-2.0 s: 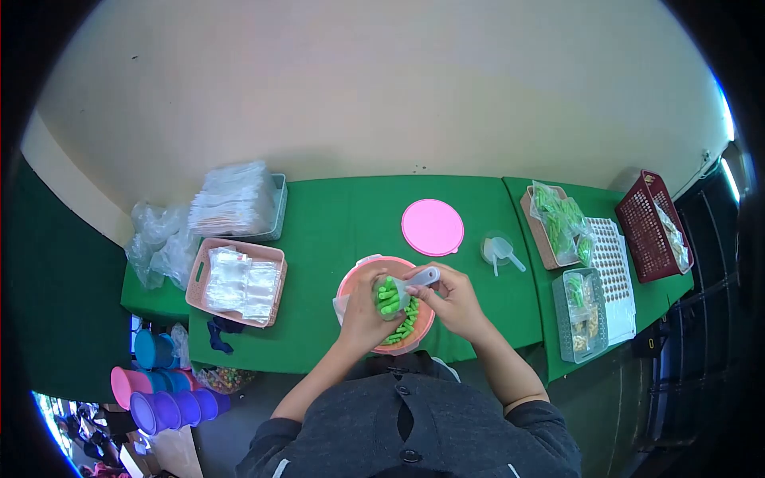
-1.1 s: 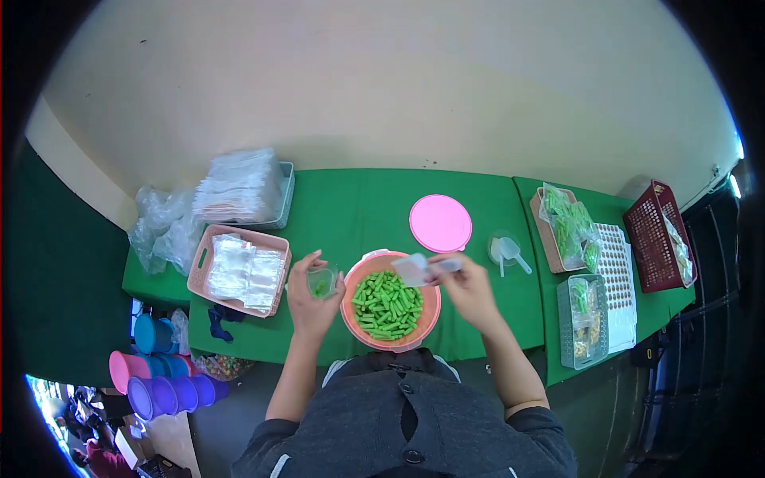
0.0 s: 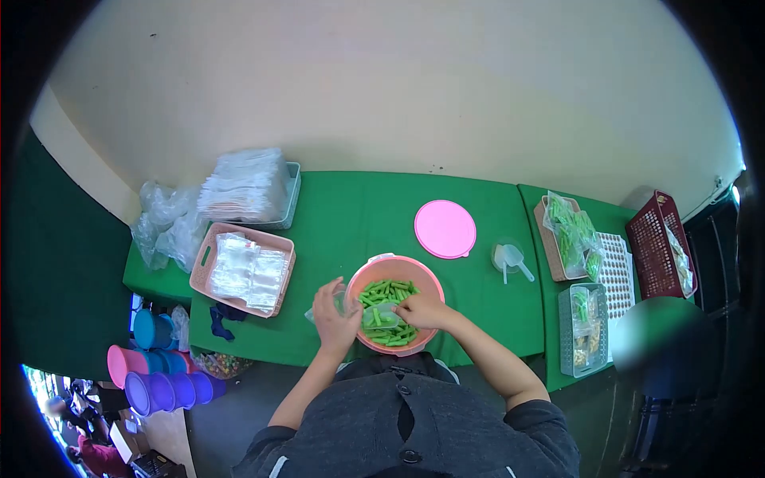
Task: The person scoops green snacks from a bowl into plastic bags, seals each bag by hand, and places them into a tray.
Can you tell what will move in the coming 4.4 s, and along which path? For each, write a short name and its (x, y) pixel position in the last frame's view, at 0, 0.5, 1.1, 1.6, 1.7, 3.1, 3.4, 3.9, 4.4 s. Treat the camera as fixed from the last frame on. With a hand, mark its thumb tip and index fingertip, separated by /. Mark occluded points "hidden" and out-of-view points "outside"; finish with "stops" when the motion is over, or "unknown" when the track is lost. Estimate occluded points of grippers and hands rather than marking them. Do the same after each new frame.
translucent plastic scoop: (386, 314) (412, 297) (430, 278) (403, 300) (398, 304) (391, 291) stops
clear zip bag: (330, 308) (348, 315) (397, 325) (354, 354) (372, 353) (391, 339) (408, 343) (589, 294) (590, 315)
left hand: (355, 301)/(341, 281) (384, 319)/(388, 276) (400, 315)/(375, 267) (319, 323)/(282, 252) (332, 313)/(305, 250) (396, 310)/(401, 302) (387, 318)/(395, 309) (257, 289)/(247, 279) (262, 293)/(256, 277)
right hand: (395, 309)/(406, 318) (434, 299)/(441, 302) (478, 275)/(468, 257) (412, 293)/(417, 275) (401, 296)/(406, 277) (417, 312)/(412, 309) (430, 315)/(422, 311) (596, 314)/(594, 310) (582, 329)/(582, 329)

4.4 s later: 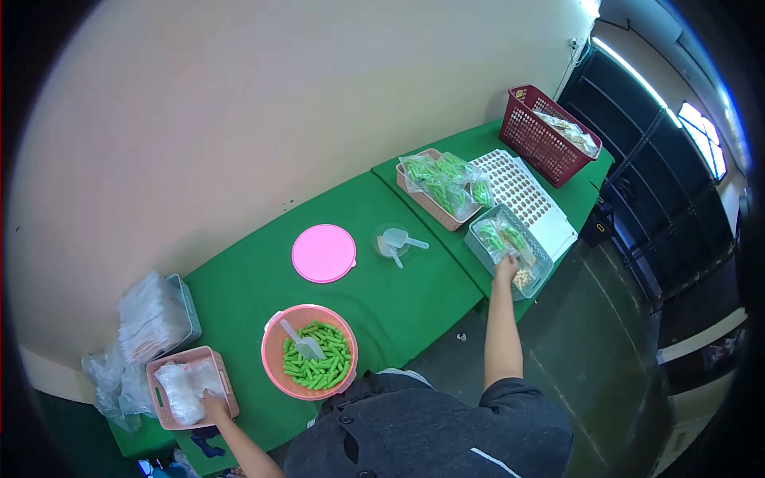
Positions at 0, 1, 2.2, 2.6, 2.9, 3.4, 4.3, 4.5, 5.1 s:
translucent plastic scoop: (304, 343) (304, 343) (304, 343) (304, 343) (304, 343) (304, 343) (302, 350) (325, 336) (324, 315)
clear zip bag: (206, 380) (248, 363) (270, 334) (266, 360) (306, 324) (357, 331) outside outside outside
left hand: (217, 401)/(205, 390) (272, 389)/(261, 387) (279, 336)/(269, 336) (282, 359)/(264, 363) (351, 311)/(342, 296) (397, 313)/(382, 288) outside outside (203, 468)/(188, 472)
right hand: (505, 255)/(507, 253) (291, 374)/(286, 370) (299, 340)/(291, 333) (286, 362)/(277, 345) (346, 307)/(333, 302) (387, 314)/(388, 321) (293, 369)/(270, 366) (312, 340)/(294, 336) (326, 331)/(328, 330)

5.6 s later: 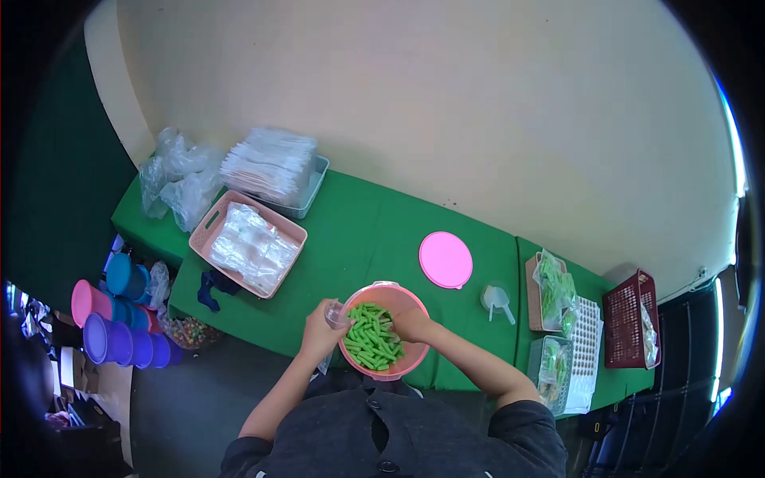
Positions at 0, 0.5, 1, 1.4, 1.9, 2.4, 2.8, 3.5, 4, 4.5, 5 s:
translucent plastic scoop: (390, 323) (388, 334) (392, 331) (414, 326) (419, 323) (413, 320) (432, 313) (438, 323) (416, 311) (392, 314) (392, 322)
clear zip bag: (333, 325) (333, 330) (329, 325) (345, 316) (348, 315) (352, 324) (365, 321) (399, 334) (361, 330) (350, 330) (339, 327)
left hand: (354, 323)/(338, 305) (353, 323)/(339, 309) (351, 326)/(335, 299) (377, 333)/(390, 304) (376, 330)/(394, 303) (392, 336)/(401, 304) (403, 334)/(403, 300) (420, 341)/(415, 305) (366, 329)/(351, 288) (356, 337)/(337, 289) (326, 320)/(319, 283)
right hand: (391, 331)/(401, 331) (385, 337)/(396, 339) (409, 325)/(415, 330) (434, 322)/(437, 329) (439, 318)/(438, 321) (426, 320)/(427, 322) (450, 318)/(447, 301) (461, 322)/(458, 308) (429, 304)/(423, 299) (399, 311)/(393, 308) (399, 323)/(394, 318)

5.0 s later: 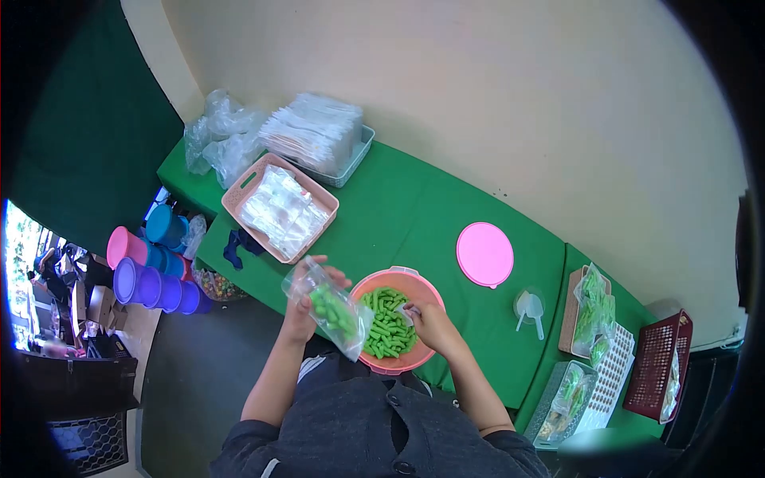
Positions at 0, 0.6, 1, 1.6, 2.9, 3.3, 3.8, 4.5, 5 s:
translucent plastic scoop: (405, 312) (414, 290) (408, 306) (394, 326) (410, 319) (415, 321) (423, 326) (434, 320) (424, 327)
clear zip bag: (329, 308) (323, 311) (310, 307) (325, 303) (327, 307) (323, 307) (323, 308) (342, 315) (326, 314)
left hand: (309, 299)/(322, 257) (339, 302)/(327, 263) (336, 305)/(323, 268) (354, 308)/(344, 276) (381, 336)/(388, 294) (385, 336)/(389, 293) (383, 336)/(390, 295) (382, 331)/(385, 295) (366, 323)/(337, 274)
right hand: (410, 315)/(408, 307) (408, 314)/(403, 298) (416, 317)/(419, 315) (399, 325)/(406, 322) (421, 327)/(430, 310) (426, 331)/(435, 315) (435, 327)/(445, 319) (446, 321)/(451, 314) (435, 326)/(439, 317)

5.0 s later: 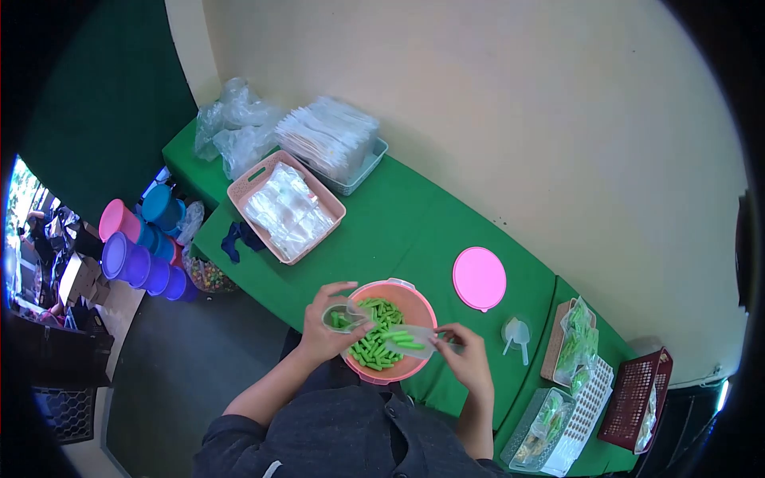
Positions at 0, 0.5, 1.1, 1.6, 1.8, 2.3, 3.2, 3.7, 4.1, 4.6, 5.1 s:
translucent plastic scoop: (417, 342) hidden hidden hidden (380, 337) (380, 337) (380, 337) (380, 337) (380, 337) (380, 337) hidden
clear zip bag: (345, 319) (387, 342) (396, 348) (437, 383) (555, 369) (557, 416) stops
clear zip bag: hidden hidden hidden hidden hidden hidden hidden (305, 222) (309, 218) (324, 205) (367, 291)
left hand: (370, 332)/(348, 281) (386, 320)/(394, 320) (389, 325)/(389, 325) (408, 346)/(409, 349) (294, 254)/(305, 258) (280, 247)/(276, 231) (283, 230)/(286, 218) (289, 222)/(284, 195) (298, 239)/(294, 213) (313, 210)/(322, 205) (373, 289)/(360, 250)
right hand: (435, 341)/(439, 333) (405, 331)/(406, 309) (401, 332)/(399, 326) (458, 365)/(450, 358) (565, 393)/(561, 389) (546, 432)/(548, 448) (448, 289)/(454, 278) (454, 294)/(458, 282) (450, 298)/(456, 286) (437, 294)/(443, 281) (399, 309)/(401, 300)

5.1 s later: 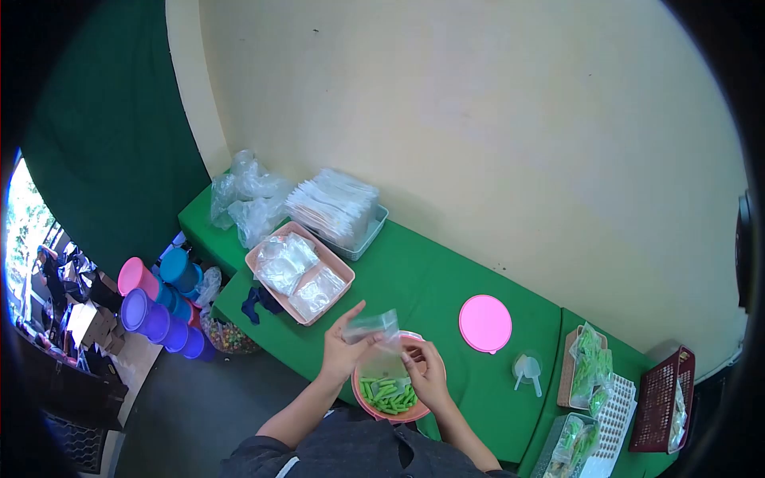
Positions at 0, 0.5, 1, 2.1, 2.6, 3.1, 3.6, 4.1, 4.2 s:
translucent plastic scoop: hidden hidden hidden hidden (390, 391) (401, 359) (399, 384) (405, 373) (416, 370)
clear zip bag: (377, 341) (400, 369) (400, 373) (378, 374) (338, 340) (352, 358) (361, 357) (350, 344) (345, 345)
left hand: (381, 338)/(367, 306) (399, 385)/(412, 366) (400, 385)/(404, 351) (396, 387)/(384, 364) (354, 344)/(344, 327) (365, 361)/(361, 342) (375, 362)/(373, 342) (366, 353)/(361, 330) (368, 355)/(366, 329)
right hand: (406, 354)/(407, 346) (403, 381)/(411, 344) (412, 379)/(423, 340) (407, 352)/(397, 354) (410, 392)/(405, 381) (413, 366)/(413, 354) (401, 386)/(403, 389) (419, 377)/(418, 376) (433, 374)/(430, 372)

